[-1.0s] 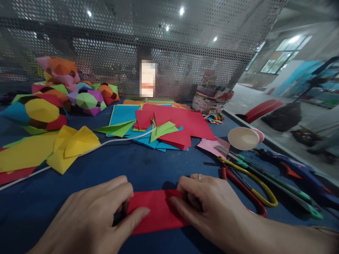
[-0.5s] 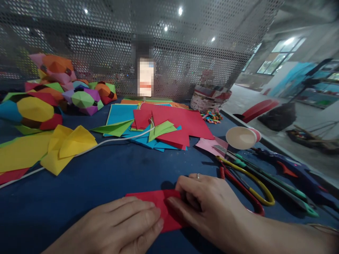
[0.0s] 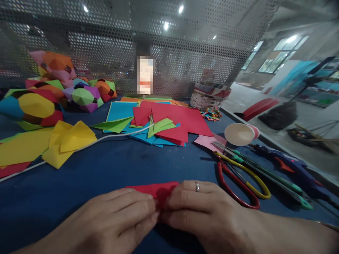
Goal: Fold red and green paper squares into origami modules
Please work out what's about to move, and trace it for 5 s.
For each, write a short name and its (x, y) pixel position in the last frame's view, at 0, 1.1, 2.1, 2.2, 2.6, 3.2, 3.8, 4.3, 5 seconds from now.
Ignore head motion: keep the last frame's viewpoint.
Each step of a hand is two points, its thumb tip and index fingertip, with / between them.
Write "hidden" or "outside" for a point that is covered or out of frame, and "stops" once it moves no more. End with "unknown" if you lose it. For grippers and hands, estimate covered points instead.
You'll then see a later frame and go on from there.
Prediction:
red origami paper square: (158, 200) (154, 205) (155, 211) (156, 211) (154, 204) (159, 230) (157, 208) (159, 198) (155, 197)
left hand: (155, 223)/(159, 223) (125, 247)/(151, 235) unknown
right hand: (174, 219)/(162, 227) (180, 249)/(172, 230) (200, 201)/(184, 209) (190, 188)/(175, 187) (194, 183)/(175, 183) (188, 214)/(166, 219) (190, 218)/(185, 225) (176, 215)/(185, 220) (168, 184)/(176, 193)

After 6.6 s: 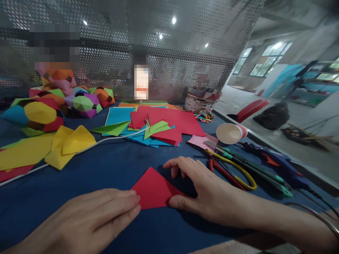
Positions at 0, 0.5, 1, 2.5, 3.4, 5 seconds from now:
red origami paper square: (152, 191) (152, 192) (154, 188) (146, 193) stops
right hand: (168, 201)/(164, 172) (181, 197)/(168, 177) (169, 196)/(177, 193) (163, 203)/(167, 209) (153, 184)/(161, 188) (156, 198)/(154, 174)

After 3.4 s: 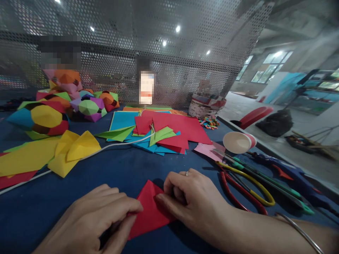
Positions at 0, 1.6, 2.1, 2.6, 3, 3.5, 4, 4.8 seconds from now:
red origami paper square: (150, 210) (152, 208) (149, 212) (148, 215) (152, 197) (152, 215) (155, 214) (153, 205)
right hand: (159, 196)/(168, 201) (163, 213)/(160, 186) (178, 205)/(168, 185) (159, 204)/(161, 187) (156, 198)/(167, 201) (177, 211)/(171, 225) (173, 242)/(175, 242) (158, 216)/(175, 215)

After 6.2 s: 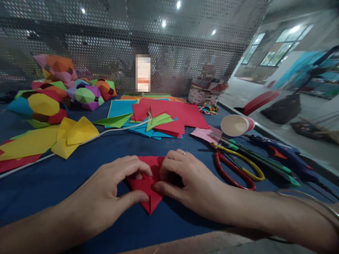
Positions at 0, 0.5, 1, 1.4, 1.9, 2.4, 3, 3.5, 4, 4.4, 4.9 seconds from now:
left hand: (143, 188)/(151, 182) (138, 190)/(145, 198) (130, 206)/(153, 204) (135, 204)/(153, 209) (131, 218)/(150, 216) (132, 219)/(150, 215) (137, 222)/(150, 216) (137, 229)/(144, 211) (132, 214)/(132, 196) (134, 196)/(131, 193) (140, 223)/(156, 217)
right hand: (155, 185)/(167, 185) (153, 185)/(165, 185) (154, 183)/(165, 185) (154, 182)/(165, 185) (155, 181)/(165, 184) (154, 193)/(165, 177) (172, 173)/(159, 183) (156, 214)/(143, 205) (157, 217)/(143, 205) (157, 223)/(142, 205) (178, 161)/(155, 161)

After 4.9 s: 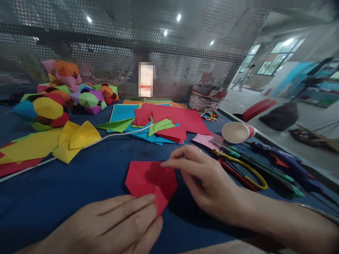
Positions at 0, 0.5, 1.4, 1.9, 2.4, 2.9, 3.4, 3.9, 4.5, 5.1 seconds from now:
red origami paper square: (151, 184) (148, 181) (157, 174) (158, 194) (155, 190) (155, 189) (154, 189) (155, 186) (158, 186) (154, 188)
left hand: (143, 234)/(159, 227) (143, 242)/(161, 229) (134, 219)/(148, 203) (122, 211)/(150, 210) (135, 241)/(153, 227) (137, 243)/(153, 228) (147, 228)/(160, 218) outside/(166, 220) (151, 246)/(162, 219) (138, 227)/(154, 225)
right hand: (181, 168)/(158, 167) (177, 162)/(157, 160) (173, 177)/(168, 187) (171, 225)/(170, 221) (157, 200)/(172, 197) (158, 198)/(173, 197) (158, 196)/(172, 196) (157, 202)/(170, 195) (165, 199)/(172, 177) (157, 200)/(167, 191)

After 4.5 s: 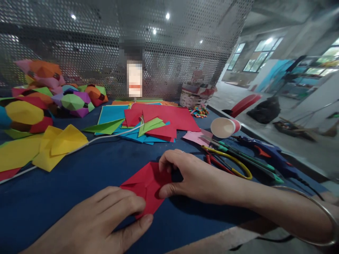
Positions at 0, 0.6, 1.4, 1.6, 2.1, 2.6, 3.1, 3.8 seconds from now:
red origami paper square: (148, 186) (145, 188) (146, 188) (147, 188) (153, 192) (144, 179) (142, 186) (142, 185)
left hand: (138, 249)/(152, 219) (127, 231)/(144, 227) (140, 226)/(149, 225) (139, 225)/(146, 226) (126, 250)/(135, 224) (115, 207)/(129, 197) (126, 219)/(139, 211) (118, 224)/(140, 219)
right hand: (156, 198)/(162, 176) (148, 201)/(158, 191) (152, 198)/(157, 180) (161, 169)/(155, 164) (168, 165)/(159, 171) (159, 182)/(153, 191) (155, 205)/(153, 212) (149, 188)/(157, 192)

